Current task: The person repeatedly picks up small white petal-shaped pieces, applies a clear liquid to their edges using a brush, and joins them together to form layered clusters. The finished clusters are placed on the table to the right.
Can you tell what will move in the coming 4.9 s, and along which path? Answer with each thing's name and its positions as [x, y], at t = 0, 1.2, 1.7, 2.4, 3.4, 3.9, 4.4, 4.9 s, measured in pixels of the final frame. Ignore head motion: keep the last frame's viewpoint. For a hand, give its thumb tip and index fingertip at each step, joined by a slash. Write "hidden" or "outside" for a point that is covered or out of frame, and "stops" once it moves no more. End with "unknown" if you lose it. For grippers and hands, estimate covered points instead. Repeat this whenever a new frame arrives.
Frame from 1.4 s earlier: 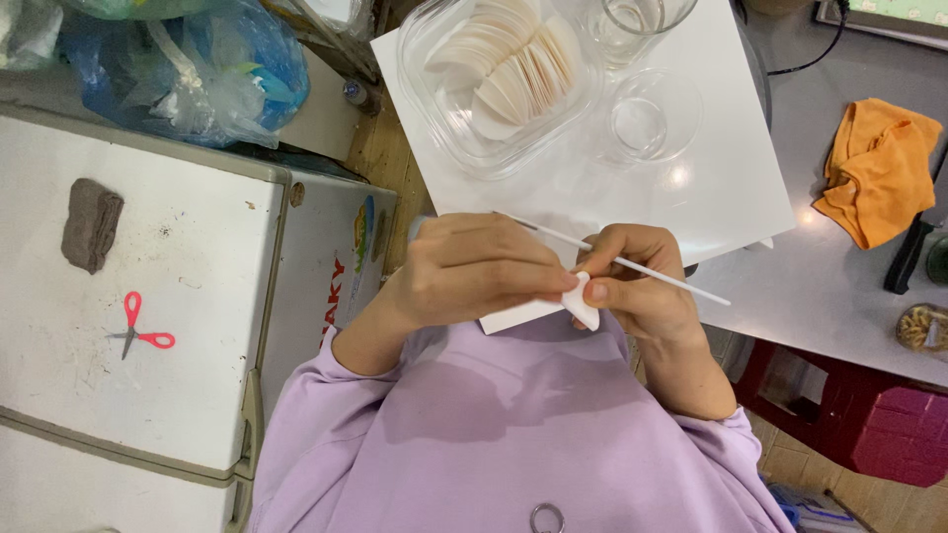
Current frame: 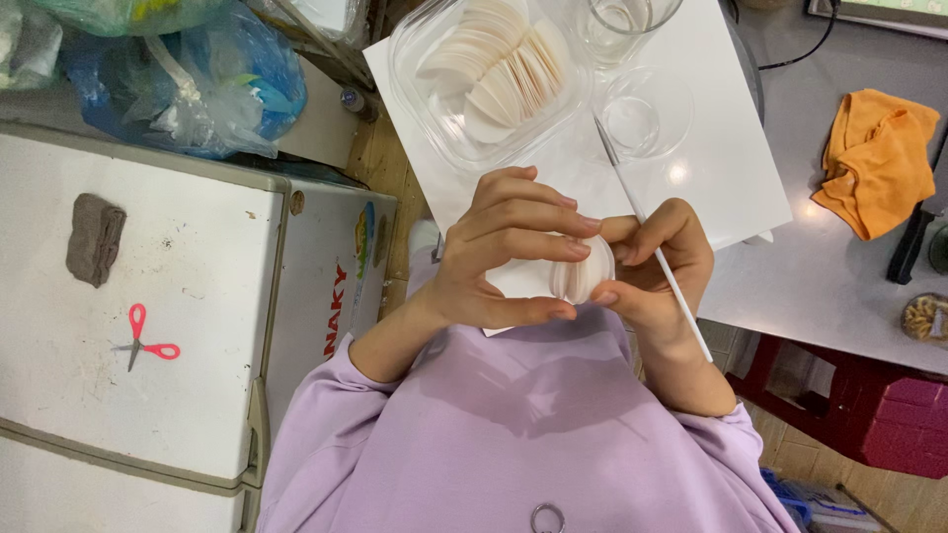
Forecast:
white-handled paintbrush: [653, 240] [647, 231] [644, 227] [646, 225] [641, 227] [634, 231] [636, 249] [630, 263]
layered white petal cluster: [582, 271] [572, 255] [568, 244] [585, 244] [574, 243] [568, 251] [563, 238] [558, 229]
left hand: [579, 315]/[577, 256] [553, 252]/[568, 237] [543, 261]/[572, 212] [586, 274]/[596, 242] [580, 293]/[573, 206] [570, 300]/[578, 229] [567, 262]/[558, 209] [563, 266]/[552, 193]
right hand: [599, 286]/[639, 250] [586, 270]/[631, 243] [579, 262]/[627, 238] [595, 262]/[632, 232] [610, 277]/[627, 240] [599, 280]/[623, 243] [620, 297]/[615, 264] [609, 302]/[609, 272]

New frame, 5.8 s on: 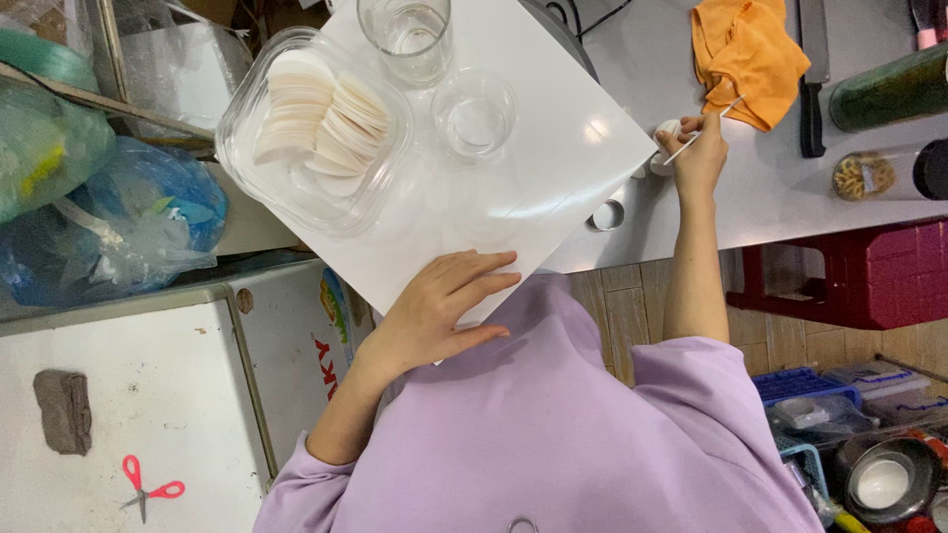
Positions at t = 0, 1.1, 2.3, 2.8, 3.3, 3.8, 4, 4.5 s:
white-handled paintbrush: [701, 132] [529, 277] [524, 285] [515, 281] [535, 273] [520, 280] [554, 254] [557, 250]
layered white petal cluster: [670, 136] [608, 166] stops
single white petal piece: hidden hidden [294, 147] [415, 276] [451, 300] [478, 340] [478, 260] [471, 263]
left hand: [507, 336]/[514, 277] [273, 152]/[266, 131] [281, 143]/[257, 150] [387, 281]/[363, 270] [413, 291]/[396, 285] [436, 358]/[437, 339] [474, 314]/[459, 311] [467, 292]/[425, 272]
right hand: [657, 131]/[689, 126] [485, 269]/[486, 248] [476, 277]/[478, 261] [451, 299]/[453, 237] [483, 320]/[482, 271] [525, 300]/[504, 302] [506, 262]/[504, 230] [495, 245]/[502, 221]

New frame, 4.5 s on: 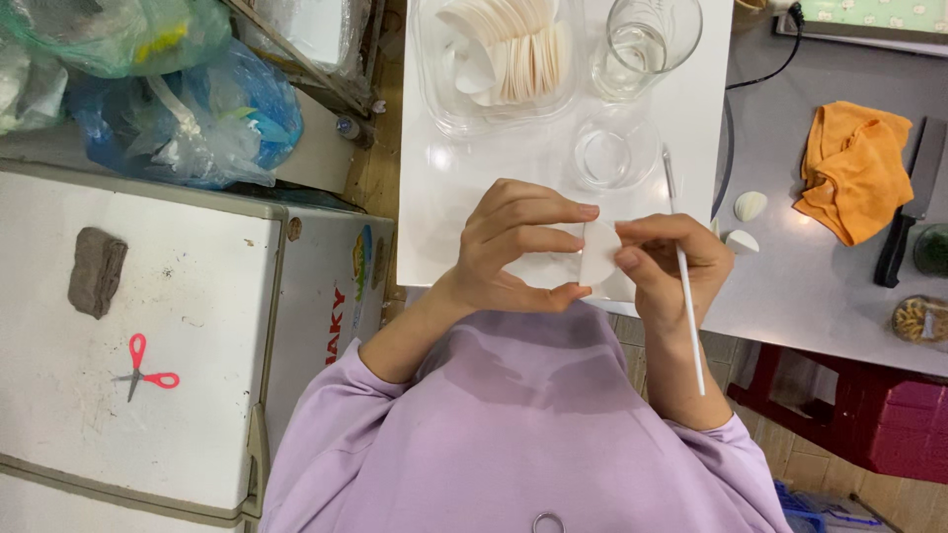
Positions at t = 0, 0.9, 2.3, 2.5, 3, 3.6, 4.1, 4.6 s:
white-handled paintbrush: [683, 269] [703, 25] [763, 269] [818, 55] [774, 98] [686, 244] [639, 256] [653, 255]
single white petal piece: [600, 253] [511, 253] [553, 237] [579, 235] [547, 211] [522, 224] [586, 294] [593, 276]
left hand: [589, 278]/[573, 244] [487, 274]/[497, 244] [529, 249]/[549, 223] [566, 273]/[550, 208] [551, 239]/[539, 179] [530, 231]/[543, 178] [578, 324]/[563, 269] [465, 54]/[477, 16]
right hand: [620, 245]/[635, 225] [677, 12]/[699, 12] [638, 268]/[677, 221] [723, 62]/[734, 58] [682, 118]/[673, 112] [628, 275]/[604, 231] [612, 287]/[612, 282] [609, 273]/[617, 267]

